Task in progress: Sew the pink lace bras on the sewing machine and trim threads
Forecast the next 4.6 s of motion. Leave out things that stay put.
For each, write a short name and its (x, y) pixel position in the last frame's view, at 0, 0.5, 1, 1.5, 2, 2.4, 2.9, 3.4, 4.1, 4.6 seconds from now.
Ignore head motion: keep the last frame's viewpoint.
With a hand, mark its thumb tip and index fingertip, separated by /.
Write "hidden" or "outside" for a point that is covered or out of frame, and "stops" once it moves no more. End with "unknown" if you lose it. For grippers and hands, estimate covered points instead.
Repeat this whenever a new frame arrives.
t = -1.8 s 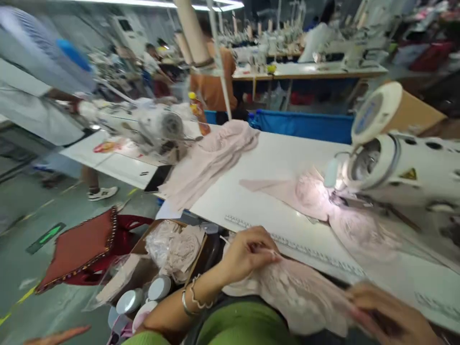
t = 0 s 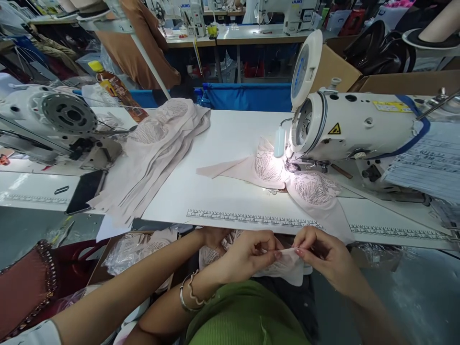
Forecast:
pale pink lace bra piece: (286, 265) (291, 263) (287, 270) (293, 303) (299, 334) (286, 307) (293, 283) (292, 273) (280, 265) (275, 254)
black thread snips: hidden hidden hidden (322, 254) (339, 308) (326, 304) (318, 265) (323, 267) (383, 286) (349, 254)
left hand: (282, 254)/(268, 259) (296, 251)/(287, 258) (302, 256)/(291, 257) (303, 278)/(288, 258) (324, 306)/(296, 287) (307, 274)/(286, 275) (295, 273)/(297, 256) (288, 265)/(292, 251) (245, 250)/(241, 242) (241, 241)/(234, 239)
right hand: (297, 242)/(306, 256) (305, 238)/(306, 248) (307, 249)/(298, 252) (311, 259)/(302, 262) (311, 282)/(314, 299) (303, 276)/(306, 292) (298, 255)/(305, 259) (303, 254)/(301, 264) (342, 257)/(343, 264) (317, 247)/(314, 246)

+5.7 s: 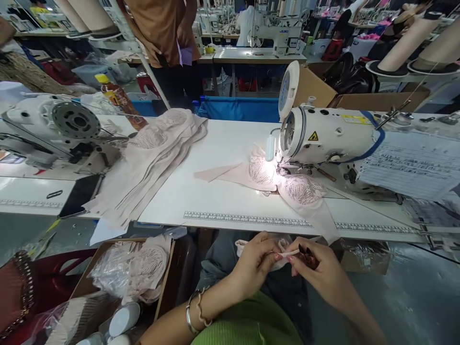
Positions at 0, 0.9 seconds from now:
left hand: (283, 251)/(280, 265) (286, 249)/(285, 255)

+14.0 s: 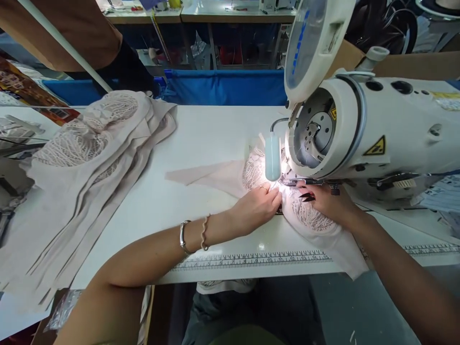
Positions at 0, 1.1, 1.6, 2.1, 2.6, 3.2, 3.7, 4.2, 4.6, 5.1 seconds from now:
pale pink lace bra with side wings: (282, 196) (277, 192) (276, 190) (285, 191) (281, 191) (269, 200) (267, 200) (261, 196) stops
black thread snips: hidden (299, 203) (297, 203) (301, 198) (297, 203) (294, 205) (301, 209) (298, 211) (298, 209) (316, 215)
left hand: (269, 199)/(271, 202) (262, 185)/(267, 194) (262, 183)/(270, 189) (287, 216)/(279, 195) (274, 202)/(278, 189) (265, 184)/(272, 188) (276, 203)/(274, 210) (274, 192)/(272, 197) (268, 191)/(272, 195) (265, 191)/(272, 198)

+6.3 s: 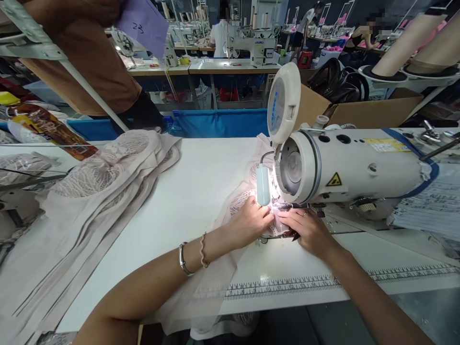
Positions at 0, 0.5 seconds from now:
left hand: (266, 216)/(266, 221) (271, 227)/(281, 224)

